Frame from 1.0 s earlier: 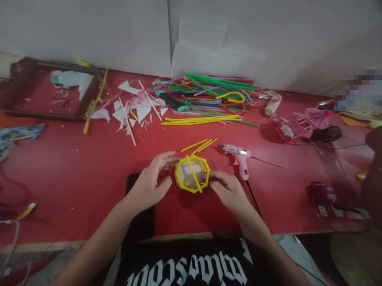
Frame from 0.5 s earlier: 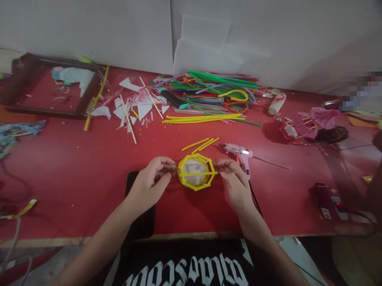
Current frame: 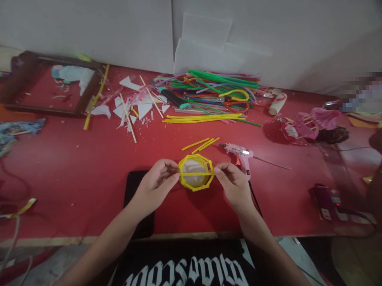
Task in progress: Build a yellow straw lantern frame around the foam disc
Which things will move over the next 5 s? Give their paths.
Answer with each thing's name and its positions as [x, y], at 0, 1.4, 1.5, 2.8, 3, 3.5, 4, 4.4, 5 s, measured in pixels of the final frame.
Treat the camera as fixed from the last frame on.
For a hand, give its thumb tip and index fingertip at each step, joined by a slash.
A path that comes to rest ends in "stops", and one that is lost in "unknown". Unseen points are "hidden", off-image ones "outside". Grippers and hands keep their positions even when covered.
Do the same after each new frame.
yellow straw lantern frame with foam disc: [196, 172] [194, 179] stops
left hand: [178, 174]/[177, 170] [180, 175]/[178, 179] [181, 175]/[178, 180] [166, 165]/[164, 163] [162, 164]/[166, 162] [167, 163]/[159, 159] [152, 154]/[156, 149] [145, 144]/[151, 143] [144, 134]/[136, 120]
right hand: [215, 169]/[214, 172] [210, 179]/[213, 183] [210, 179]/[213, 183] [212, 180]/[214, 182] [215, 178]/[215, 181] [215, 178]/[215, 181] [215, 178]/[215, 181] [214, 178]/[215, 184] [214, 178]/[214, 185]

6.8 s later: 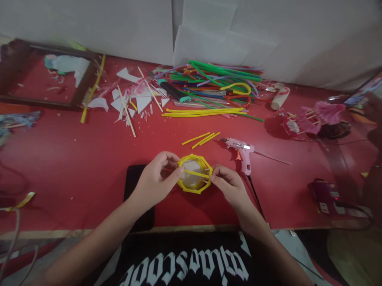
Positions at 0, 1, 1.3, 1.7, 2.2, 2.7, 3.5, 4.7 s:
pink hot glue gun: [242, 149] [242, 149] [242, 149] [242, 149] [242, 148] [263, 162] [257, 186] [248, 184]
left hand: [183, 169]/[177, 165] [167, 153]/[160, 148] [166, 153]/[162, 145] [143, 135]/[144, 124] [201, 178]/[205, 172] [203, 175]/[205, 174] [201, 173]/[202, 172] [201, 174]/[200, 172]
right hand: [209, 177]/[214, 183] [210, 175]/[213, 183] [221, 171]/[216, 180] [252, 163]/[251, 163] [241, 156]/[246, 163] [246, 171]/[247, 169] [244, 188]/[244, 184] [242, 189]/[237, 184]

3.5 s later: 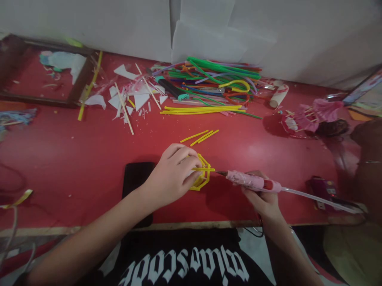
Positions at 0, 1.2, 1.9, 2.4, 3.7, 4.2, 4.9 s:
pink hot glue gun: [254, 183] [246, 181] [245, 180] [244, 180] [237, 150] stops
right hand: [242, 185]/[242, 182] [240, 186]/[235, 181] [241, 186]/[236, 183] [240, 186]/[236, 183] [236, 167]/[234, 165] [214, 175]/[214, 179] [213, 175]/[215, 180]

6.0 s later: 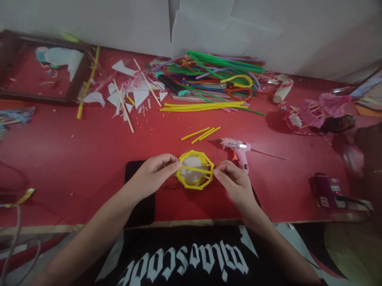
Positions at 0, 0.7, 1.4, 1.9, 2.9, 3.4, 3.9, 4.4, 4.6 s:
left hand: [183, 163]/[180, 169] [183, 163]/[178, 170] [183, 161]/[179, 169] [184, 166]/[179, 173] [184, 166]/[180, 172] [200, 183]/[192, 176] [201, 184]/[198, 181] [201, 181]/[201, 182] [201, 181]/[202, 182]
right hand: [215, 170]/[216, 177] [213, 170]/[215, 176] [210, 169]/[215, 178] [208, 168]/[215, 177] [213, 167]/[217, 176] [210, 170]/[211, 178] [208, 180]/[207, 183] [209, 178]/[210, 186] [209, 178]/[211, 187]

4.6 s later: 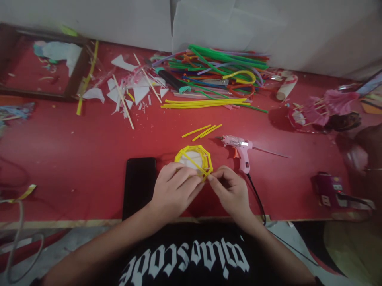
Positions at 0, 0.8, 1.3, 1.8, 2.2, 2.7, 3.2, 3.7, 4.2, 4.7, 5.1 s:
pink hot glue gun: [241, 145] [241, 145] [241, 145] [241, 145] [241, 145] [241, 145] [241, 145] [241, 145] [241, 145] [239, 143] [244, 130]
left hand: [202, 178]/[202, 180] [201, 178]/[206, 175] [201, 177]/[201, 180] [201, 177]/[201, 181] [203, 177]/[201, 180] [202, 181]/[194, 168] [204, 161]/[207, 158] [203, 157]/[210, 158] [153, 118]/[157, 124] [133, 104]/[136, 109] [137, 107]/[139, 104]
right hand: [209, 176]/[211, 184] [210, 174]/[214, 184] [206, 172]/[207, 181] [205, 171]/[209, 181] [210, 171]/[211, 183] [228, 165]/[228, 178] [226, 162]/[220, 168] [215, 166]/[204, 163] [232, 151]/[228, 147] [234, 154]/[242, 147] [246, 140]/[248, 135]

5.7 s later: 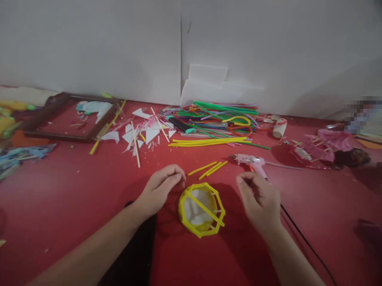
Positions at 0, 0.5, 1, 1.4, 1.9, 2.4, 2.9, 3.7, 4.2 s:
yellow straw lantern frame with foam disc: [201, 210] [202, 208] [210, 192] [210, 183] [210, 186] [209, 192] [210, 201] [209, 197] [207, 197]
left hand: [182, 173]/[184, 184] [193, 188]/[186, 199] [195, 188]/[190, 194] [193, 189]/[191, 193] [194, 192]/[190, 199] [196, 195]/[189, 200] [204, 204]/[190, 203] [199, 189]/[187, 200] [195, 192]/[186, 201]
right hand: [242, 177]/[240, 184] [219, 225]/[224, 236] [230, 191]/[230, 197] [229, 190]/[229, 196] [230, 191]/[231, 200] [230, 193]/[230, 199] [226, 192]/[229, 204] stops

